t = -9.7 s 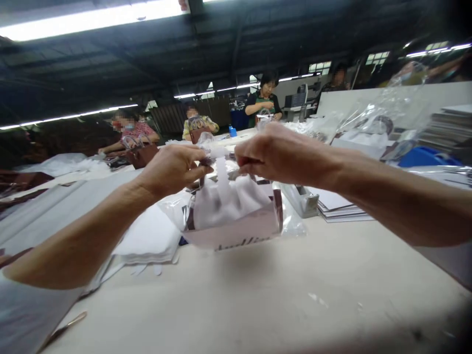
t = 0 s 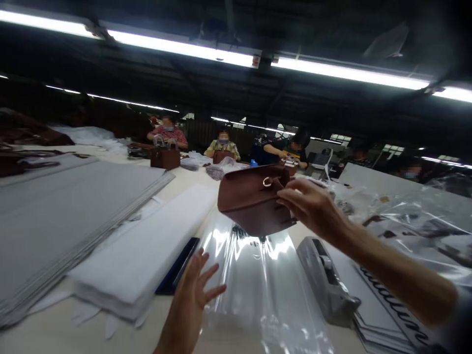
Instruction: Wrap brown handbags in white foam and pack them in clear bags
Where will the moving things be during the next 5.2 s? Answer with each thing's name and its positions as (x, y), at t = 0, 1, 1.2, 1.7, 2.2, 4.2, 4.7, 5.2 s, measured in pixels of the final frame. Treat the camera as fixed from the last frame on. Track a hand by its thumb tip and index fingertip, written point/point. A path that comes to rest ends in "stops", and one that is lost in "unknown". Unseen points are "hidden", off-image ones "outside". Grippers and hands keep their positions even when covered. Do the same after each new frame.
brown leather handbag: (256, 200) outside outside outside outside outside outside outside
white foam sheet: (147, 246) (147, 246) (147, 246) (147, 246) (147, 246) (147, 246) (162, 244) outside
left hand: (198, 261)/(205, 251) outside/(186, 342) outside outside unknown

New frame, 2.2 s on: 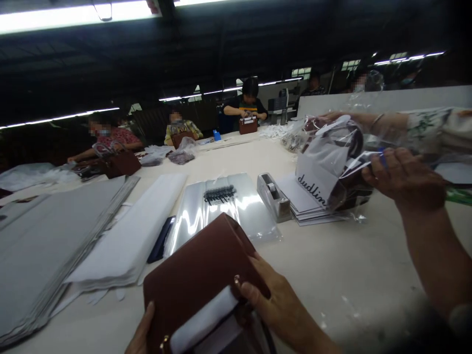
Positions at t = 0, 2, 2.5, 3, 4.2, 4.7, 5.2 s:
brown leather handbag: (203, 287) (215, 271) (217, 265) (221, 258) (208, 288) (190, 265) (190, 265)
white foam sheet: (133, 231) (133, 231) (127, 232) (195, 322) (207, 225) (211, 207) (214, 194)
right hand: (242, 288)/(237, 263) (163, 257)/(176, 227) unknown

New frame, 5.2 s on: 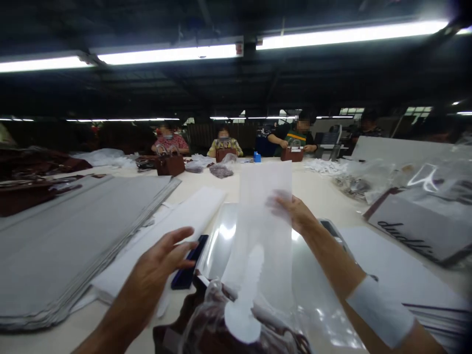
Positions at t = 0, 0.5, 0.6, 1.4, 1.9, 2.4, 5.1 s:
brown leather handbag: (229, 329) (229, 329) (229, 329) outside outside outside (231, 343)
white foam sheet: (262, 226) (222, 217) (222, 222) (272, 243) (283, 252) (295, 261) hidden
right hand: (275, 199)/(274, 195) (230, 234)/(224, 232) (232, 241)/(228, 238) (278, 261)/(272, 255) (291, 266)/(289, 262) (304, 285)/(299, 283) outside/(282, 325)

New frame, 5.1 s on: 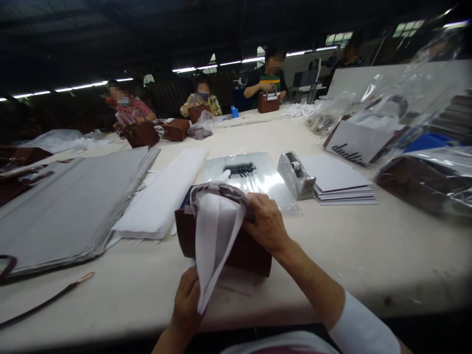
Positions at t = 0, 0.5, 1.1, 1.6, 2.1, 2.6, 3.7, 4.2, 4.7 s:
brown leather handbag: (223, 236) (234, 227) (243, 252) (242, 233) (240, 239) (242, 245) hidden hidden hidden
white foam sheet: hidden hidden (241, 185) (241, 185) (248, 181) (233, 235) hidden hidden hidden
right hand: (242, 217)/(242, 203) (241, 206)/(246, 188) (252, 215)/(253, 209) (257, 276)/(252, 257) (257, 271)/(251, 252) (272, 275)/(267, 256) (319, 186)/(318, 182) (307, 166)/(308, 170) (315, 185)/(315, 190)

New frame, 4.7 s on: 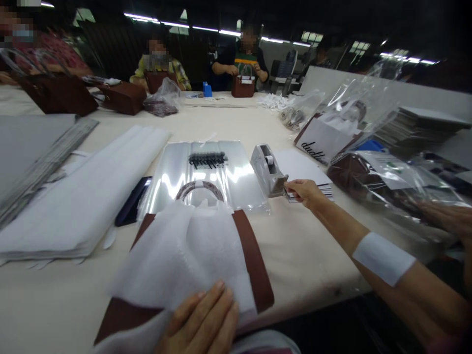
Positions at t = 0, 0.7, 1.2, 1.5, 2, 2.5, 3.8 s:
brown leather handbag: hidden (185, 283) (183, 282) (184, 286) (185, 288) (187, 285) (178, 305)
white foam sheet: hidden (188, 259) (187, 256) (187, 258) (186, 255) (187, 261) (213, 264)
piece of clear tape: (284, 185) (243, 317) (239, 323) (241, 343) (246, 334) hidden hidden
right hand: (285, 182)/(284, 187) (238, 308)/(242, 318) (235, 348)/(238, 321) outside/(241, 337) (244, 344)/outside (263, 321)/(271, 344) (131, 349)/(96, 347)

